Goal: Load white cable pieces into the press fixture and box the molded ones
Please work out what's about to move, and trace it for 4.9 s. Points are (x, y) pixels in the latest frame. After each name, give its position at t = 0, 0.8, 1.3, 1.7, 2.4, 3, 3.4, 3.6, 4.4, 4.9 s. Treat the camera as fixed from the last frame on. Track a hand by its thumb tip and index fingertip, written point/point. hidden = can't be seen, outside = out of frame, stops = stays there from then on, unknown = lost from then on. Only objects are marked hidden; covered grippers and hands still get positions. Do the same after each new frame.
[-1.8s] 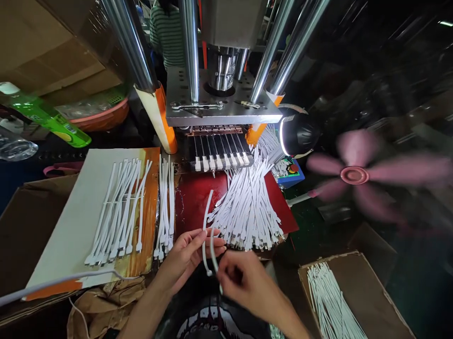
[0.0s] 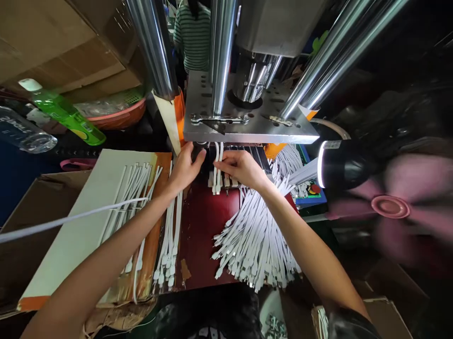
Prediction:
white flat cable piece: (217, 164) (211, 156) (211, 158) stops
white flat cable piece: hidden hidden hidden hidden (175, 229) (222, 256) (222, 266) (220, 265) (219, 273) (238, 204)
white flat cable piece: hidden hidden hidden hidden (270, 235) (224, 257) (225, 269) (225, 271) (224, 275) (244, 204)
white flat cable piece: hidden hidden hidden hidden (183, 218) (201, 239) stops
right hand: (211, 165)/(226, 172) (221, 154)/(220, 154) (223, 148)/(218, 146) (239, 175)/(237, 173) (264, 239)/(264, 252) (223, 269)/(222, 279) (218, 272)/(213, 284) (225, 271)/(219, 270) (218, 268)/(215, 284) (234, 212)/(245, 224)

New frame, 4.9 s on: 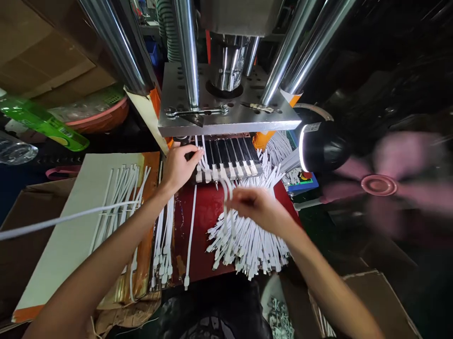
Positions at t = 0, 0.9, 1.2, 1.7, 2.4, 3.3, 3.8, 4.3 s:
white flat cable piece: (225, 196) (213, 154) (213, 155) (213, 158) (212, 154) stops
white flat cable piece: (230, 196) (221, 156) (221, 156) stops
white flat cable piece: (192, 234) (192, 234) (192, 234) (192, 234) (188, 233) (226, 271) (224, 262) (215, 236)
white flat cable piece: hidden hidden hidden hidden (265, 221) (230, 271) (227, 262) (219, 236)
left hand: (202, 150)/(202, 152) (222, 183)/(224, 167) (223, 162)/(218, 148) (215, 149)/(216, 148) (184, 225)/(185, 232) (224, 289)/(215, 307) (231, 253)/(231, 259) (213, 172)/(213, 173)
right hand: (220, 205)/(232, 215) (221, 143)/(223, 147) (229, 154)/(219, 146) (228, 141)/(221, 139) (260, 221)/(264, 234) (228, 260)/(226, 269) (222, 267)/(219, 276) (216, 267)/(225, 276)

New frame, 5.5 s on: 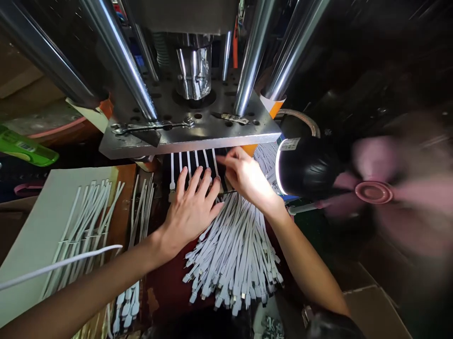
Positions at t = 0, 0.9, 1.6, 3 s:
white flat cable piece: hidden hidden (127, 253) (200, 317)
white flat cable piece: hidden hidden (227, 300) (206, 318)
left hand: (221, 201)/(218, 179) (179, 197)/(179, 197) (138, 249)/(130, 260) (203, 307)/(205, 315)
right hand: (225, 166)/(216, 163) (231, 187)/(232, 187) (222, 305)/(233, 326) (200, 315)/(193, 328)

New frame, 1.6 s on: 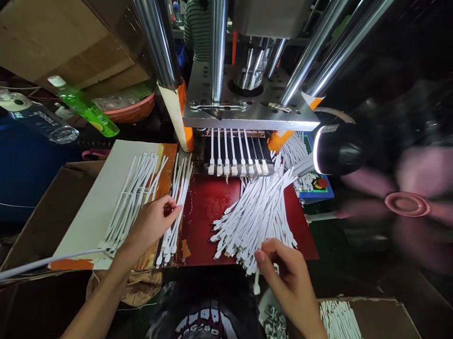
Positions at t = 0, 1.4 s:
white flat cable piece: (173, 207) (240, 251)
white flat cable piece: (259, 248) (244, 252)
left hand: (182, 206)/(175, 213) (245, 241)/(247, 247)
right hand: (256, 249)/(263, 267) (237, 252)/(232, 260)

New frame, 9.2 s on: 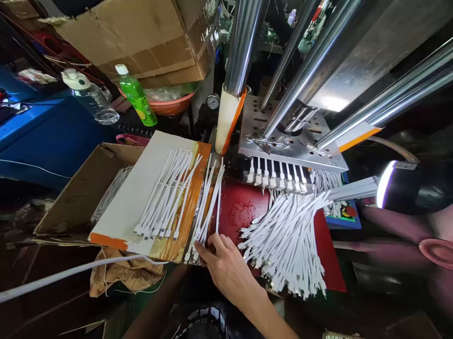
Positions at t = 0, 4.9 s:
right hand: (206, 256)/(195, 241) (286, 137)/(280, 137)

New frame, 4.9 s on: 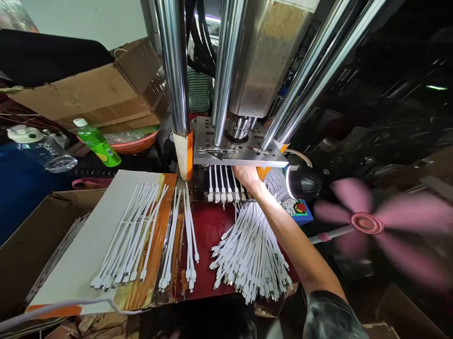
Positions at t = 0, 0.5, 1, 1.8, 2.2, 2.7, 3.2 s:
molded set of joined white cables: (228, 181) (233, 208) (215, 318) (206, 328) (137, 224) (136, 227) (136, 227)
white flat cable piece: (188, 235) (188, 235) (188, 235) (188, 235) (188, 235) (187, 236) (176, 266)
right hand: (233, 159)/(230, 159) (258, 230)/(255, 229) (236, 286)/(232, 291) (226, 315)/(199, 301) (127, 209)/(134, 215) (191, 278)/(191, 279) (225, 248)/(217, 245)

